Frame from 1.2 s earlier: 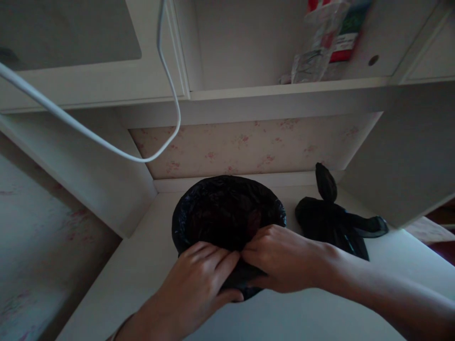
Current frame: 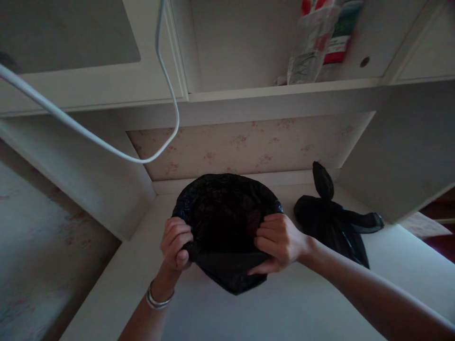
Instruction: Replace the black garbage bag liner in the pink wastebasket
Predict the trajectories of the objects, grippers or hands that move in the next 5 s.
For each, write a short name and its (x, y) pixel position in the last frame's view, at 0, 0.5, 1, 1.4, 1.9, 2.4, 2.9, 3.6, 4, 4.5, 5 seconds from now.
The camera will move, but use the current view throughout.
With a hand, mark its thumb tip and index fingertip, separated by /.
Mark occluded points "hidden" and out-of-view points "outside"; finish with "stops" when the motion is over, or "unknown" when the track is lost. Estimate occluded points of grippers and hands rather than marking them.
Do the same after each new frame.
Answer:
empty black garbage bag: (227, 229) (224, 218) (224, 229) (221, 219) (224, 226) (215, 209) (227, 218) (225, 213) (222, 213) (222, 209) (217, 208)
pink plastic wastebasket: (227, 233) (226, 226) (225, 233) (224, 227) (224, 229) (218, 218) (226, 226) (225, 220) (223, 221) (224, 216) (220, 217)
left hand: (183, 253)/(195, 243) (253, 265)/(258, 260) (200, 239)/(204, 255) (239, 248)/(236, 253) (193, 226)/(191, 240) (246, 234)/(241, 232) (211, 231)/(216, 225) (218, 230)/(213, 248) (182, 207)/(188, 206) (223, 227)/(218, 247) (221, 235)/(227, 233)
right hand: (249, 278)/(263, 251) (257, 255)/(265, 247) (262, 254)/(250, 229) (247, 246)/(250, 244) (257, 249)/(249, 245) (252, 210)/(246, 212) (250, 226)/(244, 225) (246, 231)/(256, 238) (269, 226)/(257, 219) (238, 234)/(249, 237) (241, 237)/(238, 226)

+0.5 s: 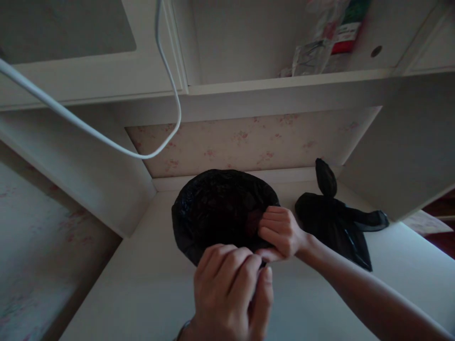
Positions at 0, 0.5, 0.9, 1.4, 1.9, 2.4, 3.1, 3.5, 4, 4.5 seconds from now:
empty black garbage bag: (224, 216) (224, 227) (221, 217) (224, 224) (215, 207) (227, 216) (225, 211) (222, 211) (222, 206) (216, 205)
pink plastic wastebasket: (226, 224) (225, 231) (224, 225) (224, 227) (218, 216) (226, 224) (225, 218) (223, 219) (224, 214) (220, 215)
left hand: (254, 265)/(259, 260) (199, 237)/(204, 254) (240, 247)/(236, 251) (192, 224)/(190, 238) (247, 232)/(241, 230) (211, 230)/(216, 223) (218, 228)/(213, 246) (181, 205)/(187, 204) (223, 224)/(218, 245) (221, 233)/(227, 231)
right hand: (258, 254)/(266, 245) (264, 254)/(250, 228) (247, 245)/(250, 242) (258, 249)/(250, 243) (253, 208)/(246, 210) (251, 224)/(244, 223) (246, 229)/(256, 236) (270, 224)/(258, 217) (238, 233)/(250, 235) (241, 235)/(238, 224)

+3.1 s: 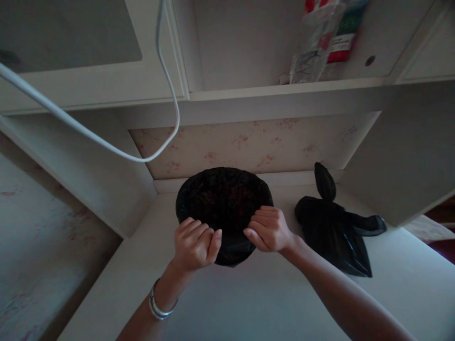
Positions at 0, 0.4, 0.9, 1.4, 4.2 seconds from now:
empty black garbage bag: (225, 213) (221, 213) (222, 208) (216, 207) (240, 234)
pink plastic wastebasket: (225, 220) (223, 221) (223, 216) (219, 217) (240, 240)
left hand: (217, 230)/(212, 248) (181, 206)/(188, 205) (222, 226)/(217, 247) (220, 235)/(226, 232) (182, 244)/(176, 228)
right hand: (245, 231)/(255, 238) (268, 226)/(256, 219) (236, 234)/(249, 238) (240, 237)/(237, 226) (297, 237)/(293, 210)

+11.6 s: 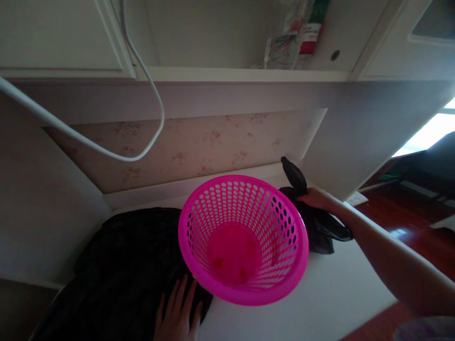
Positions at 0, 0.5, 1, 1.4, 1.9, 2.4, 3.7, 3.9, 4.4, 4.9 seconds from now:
empty black garbage bag: (132, 275) (127, 284) (112, 303) (111, 304) (123, 295) (158, 322) stops
black garbage bag with trash: (313, 216) (297, 213) (272, 210) (241, 205) (237, 235) (238, 236) (246, 234) (246, 236) (253, 235) (252, 233)
left hand: (191, 305)/(196, 283) (193, 304)/(198, 283) (193, 305)/(198, 284) (192, 305)/(197, 285) (190, 304)/(196, 286) (180, 308)/(185, 293) (233, 230)/(238, 234) (233, 232)/(235, 237) (238, 234)/(235, 230) (209, 213)/(211, 219)

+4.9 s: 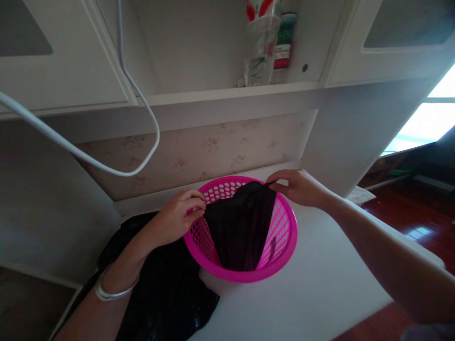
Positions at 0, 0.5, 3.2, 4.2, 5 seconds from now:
black garbage bag with trash: (240, 225) (243, 218) (243, 241) (246, 231) (238, 226)
left hand: (204, 210)/(207, 216) (213, 209)/(215, 204) (183, 222)/(185, 225) (190, 193)/(186, 196) (195, 188)/(196, 192)
right hand: (271, 185)/(265, 186) (260, 185)/(256, 178) (282, 192)/(285, 183) (279, 180)/(280, 172) (261, 175)/(259, 174)

